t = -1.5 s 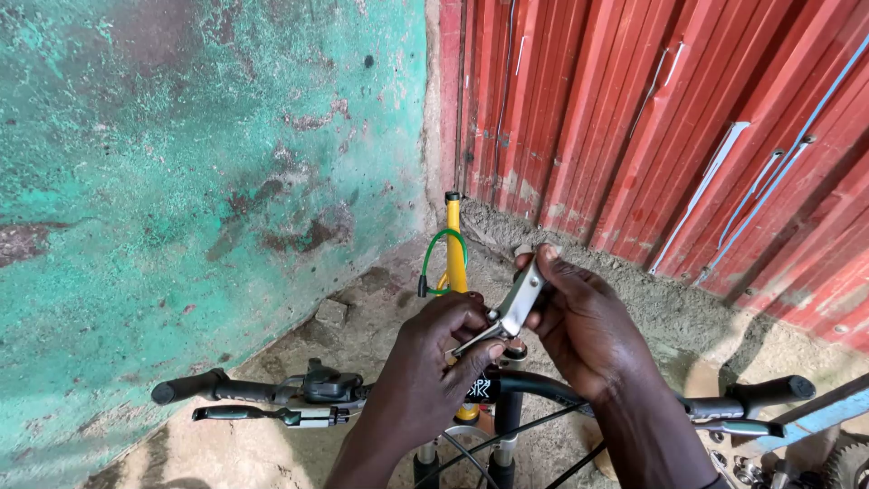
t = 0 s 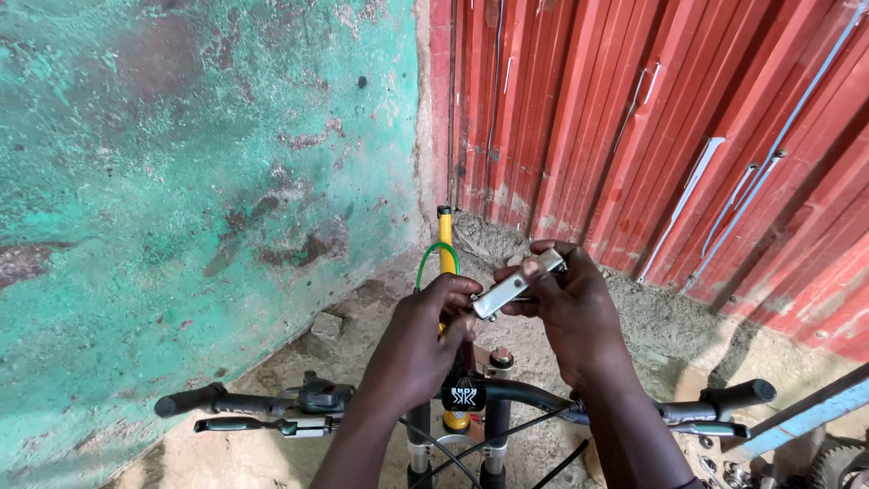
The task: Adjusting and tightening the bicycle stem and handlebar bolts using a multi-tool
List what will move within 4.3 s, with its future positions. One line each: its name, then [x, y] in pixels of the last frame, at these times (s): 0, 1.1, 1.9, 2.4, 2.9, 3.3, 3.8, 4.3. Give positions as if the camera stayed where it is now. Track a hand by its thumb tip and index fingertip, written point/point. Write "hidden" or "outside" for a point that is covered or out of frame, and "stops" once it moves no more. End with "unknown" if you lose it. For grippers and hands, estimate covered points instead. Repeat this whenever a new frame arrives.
silver folding multi-tool: [516, 284] [469, 245] [533, 268] [531, 276] [524, 273] [530, 274] [527, 272] [516, 267]
left hand: [471, 320]/[479, 291] [465, 286]/[461, 268] [481, 274]/[493, 251] [487, 291]/[503, 271] [482, 286]/[500, 267] [496, 296]/[496, 257] [497, 300]/[480, 289] [486, 285]/[483, 282]
right hand: [527, 263]/[533, 255] [461, 246]/[452, 208] [542, 243]/[549, 258] [547, 247]/[547, 260] [544, 247]/[541, 254] [565, 244]/[545, 257] [559, 246]/[543, 255] [544, 258]/[529, 265]

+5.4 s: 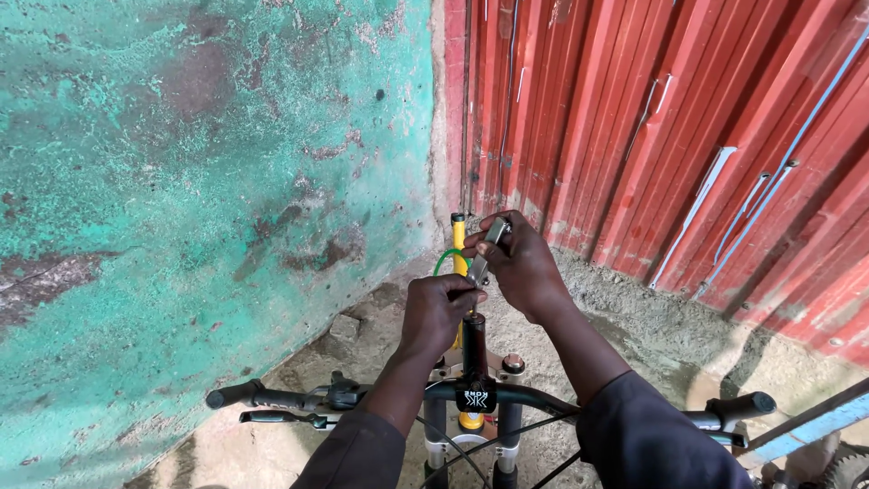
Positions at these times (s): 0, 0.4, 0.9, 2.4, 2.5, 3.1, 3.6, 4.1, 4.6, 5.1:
silver folding multi-tool: [486, 251] [491, 250] [517, 274] [521, 278] [522, 281] [501, 286] [493, 267] [485, 262] stops
right hand: [477, 243]/[478, 224] [479, 239]/[496, 229] [532, 260]/[530, 265] [535, 275]/[534, 271] [539, 273]/[531, 273] [515, 288]/[509, 289] [492, 260]/[490, 243] [487, 250]/[483, 224] [483, 253]/[475, 228] [471, 256]/[491, 253]

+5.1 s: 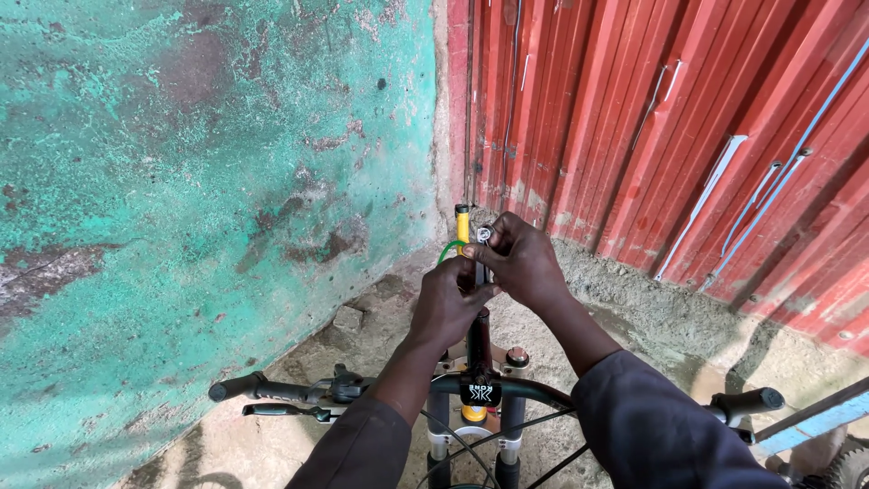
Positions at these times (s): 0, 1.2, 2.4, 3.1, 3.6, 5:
left hand: [499, 286]/[477, 278] [495, 277]/[489, 273] [492, 275]/[491, 275] [498, 273]/[488, 266] [495, 279]/[491, 288] [498, 273]/[485, 265]
right hand: [473, 248]/[493, 246] [475, 248]/[471, 224] [474, 243]/[468, 226] [476, 247]/[477, 225] [467, 257]/[465, 227] [472, 244]/[468, 229]

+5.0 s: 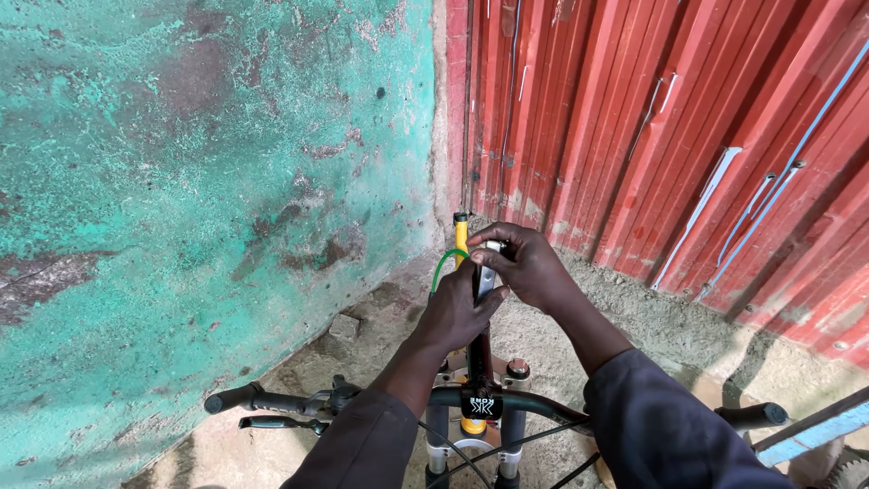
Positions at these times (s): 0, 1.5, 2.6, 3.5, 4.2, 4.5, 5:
silver folding multi-tool: [487, 270] [482, 293] [483, 305] hidden [503, 319] [477, 327] [512, 274]
left hand: [498, 285]/[485, 277] [510, 414]/[456, 386] [507, 423]/[460, 394] [507, 414]/[462, 396] [510, 415]/[464, 393] [511, 417]/[465, 396] [509, 417]/[459, 389]
right hand: [472, 256]/[468, 240] [454, 267]/[489, 288] [464, 302]/[468, 313] [467, 308]/[483, 294] [465, 304]/[475, 317] [470, 303]/[473, 308] [492, 262]/[482, 263]

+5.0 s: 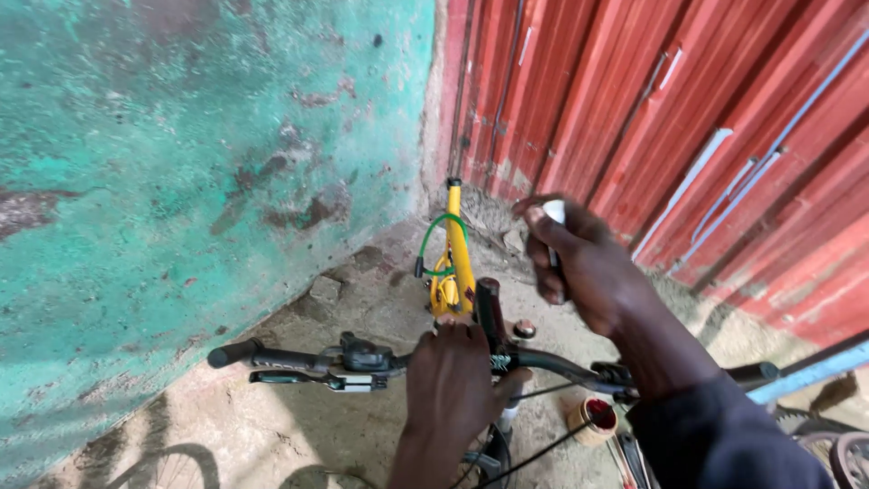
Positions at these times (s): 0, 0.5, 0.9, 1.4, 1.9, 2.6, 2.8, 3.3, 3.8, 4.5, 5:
silver folding multi-tool: [554, 228] [824, 347] [799, 338] [794, 339] [806, 348] [789, 357] stops
left hand: [530, 372]/[479, 345] [236, 314]/[221, 303] [205, 331]/[236, 371] [355, 385]/[343, 361] [472, 386]/[470, 347] [471, 397]/[472, 387] [471, 399]/[471, 385] stops
right hand: [534, 216]/[522, 216] [809, 318]/[819, 318] [756, 305]/[756, 320] [747, 313]/[737, 321] [762, 324]/[755, 335] [779, 335]/[770, 349] [776, 333]/[764, 349] [779, 338]/[778, 341] [775, 334]/[749, 357] [775, 335]/[760, 347] [773, 332]/[772, 341]

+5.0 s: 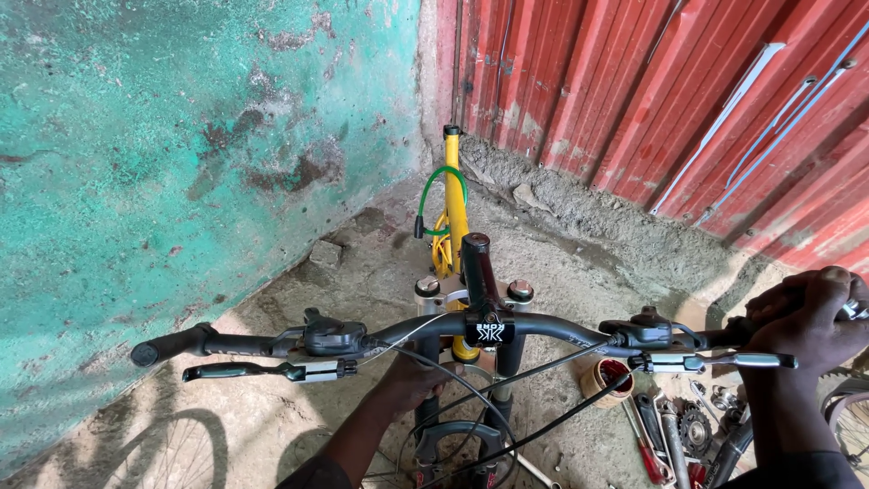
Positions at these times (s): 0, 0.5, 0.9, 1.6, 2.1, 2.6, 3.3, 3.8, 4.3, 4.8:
silver folding multi-tool: [850, 310] hidden hidden [524, 213] [460, 213] hidden hidden [466, 202] [460, 204] [467, 208]
yellow bicycle with black handlebar: [487, 318] [487, 308] [482, 310] [482, 310] [471, 304] [472, 310] [485, 304] stops
left hand: [462, 369]/[462, 344] [438, 389]/[425, 357] outside/[377, 488] [365, 371]/[372, 368] [467, 349]/[409, 274] [443, 332]/[398, 269] [468, 293]/[439, 260] [457, 286]/[443, 262] [465, 291]/[451, 262] [460, 283]/[440, 255]
right hand: [827, 278]/[825, 288] outside outside/[728, 390] [488, 232]/[513, 243] [453, 227]/[466, 230] [432, 225]/[461, 224] [413, 190]/[440, 218] [454, 216]/[446, 199] [449, 223]/[449, 195] [449, 224]/[481, 209]

